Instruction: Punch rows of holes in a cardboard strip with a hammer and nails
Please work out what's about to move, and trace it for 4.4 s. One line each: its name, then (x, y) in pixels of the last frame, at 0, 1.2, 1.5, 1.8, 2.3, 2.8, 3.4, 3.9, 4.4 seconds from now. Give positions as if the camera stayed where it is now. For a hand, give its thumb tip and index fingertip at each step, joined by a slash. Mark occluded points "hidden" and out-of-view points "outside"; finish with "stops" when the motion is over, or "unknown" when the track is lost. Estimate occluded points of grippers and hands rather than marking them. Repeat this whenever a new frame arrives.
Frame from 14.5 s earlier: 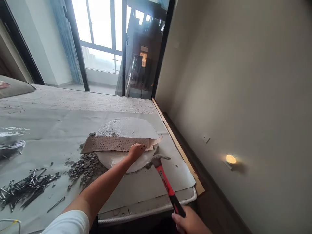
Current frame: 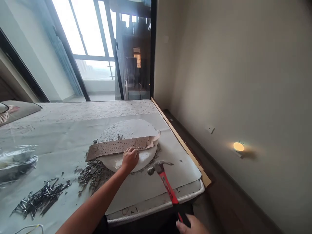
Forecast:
red and black claw hammer: hidden (161, 152) (161, 151) (161, 145) (160, 151) (161, 154) (161, 150) (165, 178) (170, 225)
left hand: (137, 153)/(140, 153) (147, 148)/(147, 149) (147, 149)/(146, 148) (147, 147)/(147, 147) (148, 147)/(145, 146) (146, 147)/(147, 149) (138, 143)/(141, 139) (123, 147)/(128, 143) (91, 202)/(90, 205)

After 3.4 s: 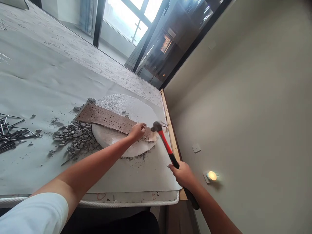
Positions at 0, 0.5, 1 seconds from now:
red and black claw hammer: (169, 151) (166, 183) (149, 229)
left hand: (143, 130)/(147, 127) (131, 126)/(137, 125) (63, 169)/(59, 171)
right hand: (170, 167)/(174, 171) (166, 209)/(168, 219) outside

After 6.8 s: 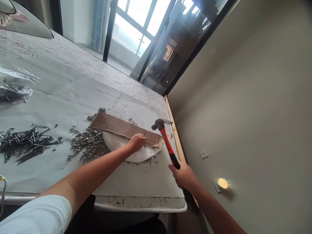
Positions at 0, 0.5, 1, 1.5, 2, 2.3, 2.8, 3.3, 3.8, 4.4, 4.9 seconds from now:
red and black claw hammer: (170, 150) (170, 152) (170, 151) (165, 158) (172, 147) (172, 150) (172, 155) (178, 161) (173, 151) (172, 149) (163, 157)
left hand: (146, 141)/(144, 145) (146, 142)/(144, 146) (147, 141)/(144, 145) (146, 142)/(143, 145) (141, 133)/(141, 133) (139, 132)/(140, 131) (139, 130)/(139, 130) (149, 139)/(148, 141) (147, 139)/(146, 141) stops
right hand: (168, 167)/(173, 170) (166, 166)/(172, 170) (166, 167)/(171, 171) (164, 169)/(170, 173) (167, 165)/(172, 170) (167, 165)/(171, 171) (168, 170)/(174, 177) (175, 175)/(179, 182) (169, 167)/(173, 173) (167, 166)/(170, 172) (166, 169)/(170, 174)

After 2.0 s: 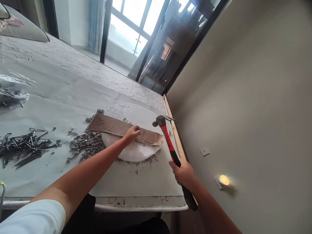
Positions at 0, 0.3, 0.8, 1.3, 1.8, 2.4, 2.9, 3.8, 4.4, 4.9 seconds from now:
red and black claw hammer: (171, 146) (171, 149) (171, 154) (177, 159) (172, 150) (171, 148) (162, 156) (161, 159) (162, 160) (134, 186)
left hand: (140, 133)/(140, 133) (138, 132)/(139, 132) (137, 130)/(137, 130) (148, 139)/(147, 141) (145, 139)/(145, 141) (145, 140)/(144, 142) (144, 140)/(143, 143) (145, 141)/(143, 144) (141, 133)/(142, 134) (138, 126)/(138, 126)
right hand: (166, 164)/(171, 169) (167, 164)/(171, 170) (167, 169)/(173, 176) (174, 174)/(179, 181) (168, 167)/(173, 172) (166, 165)/(170, 171) (165, 168)/(170, 173) (164, 171)/(169, 176) (161, 178)/(166, 185) (150, 201)/(151, 199)

